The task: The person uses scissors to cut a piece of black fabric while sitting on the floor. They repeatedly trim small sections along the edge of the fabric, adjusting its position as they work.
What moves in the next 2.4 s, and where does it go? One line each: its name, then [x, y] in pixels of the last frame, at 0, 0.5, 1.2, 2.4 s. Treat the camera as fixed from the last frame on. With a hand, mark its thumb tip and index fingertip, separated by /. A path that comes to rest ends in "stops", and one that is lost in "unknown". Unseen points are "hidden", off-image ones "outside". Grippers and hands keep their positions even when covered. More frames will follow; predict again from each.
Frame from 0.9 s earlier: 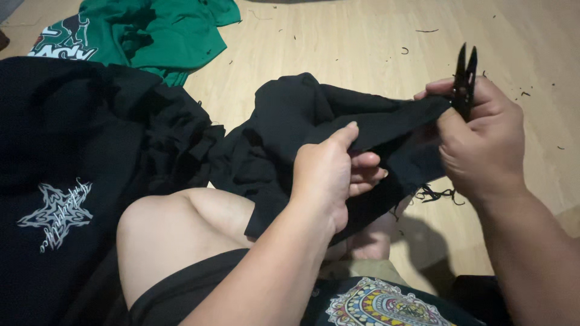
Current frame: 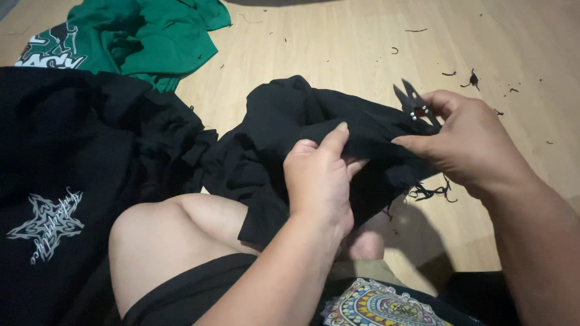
plain black fabric garment: [308, 134] [332, 152] stops
black thread snips: [417, 109] [465, 102] [464, 131] [496, 118]
left hand: [344, 124]/[336, 140] [278, 137]/[273, 128] [282, 92]/[265, 96] [243, 133]/[233, 117]
right hand: [394, 142]/[399, 118] [460, 137]/[456, 115] [457, 155]/[455, 149] [473, 132]/[476, 122]

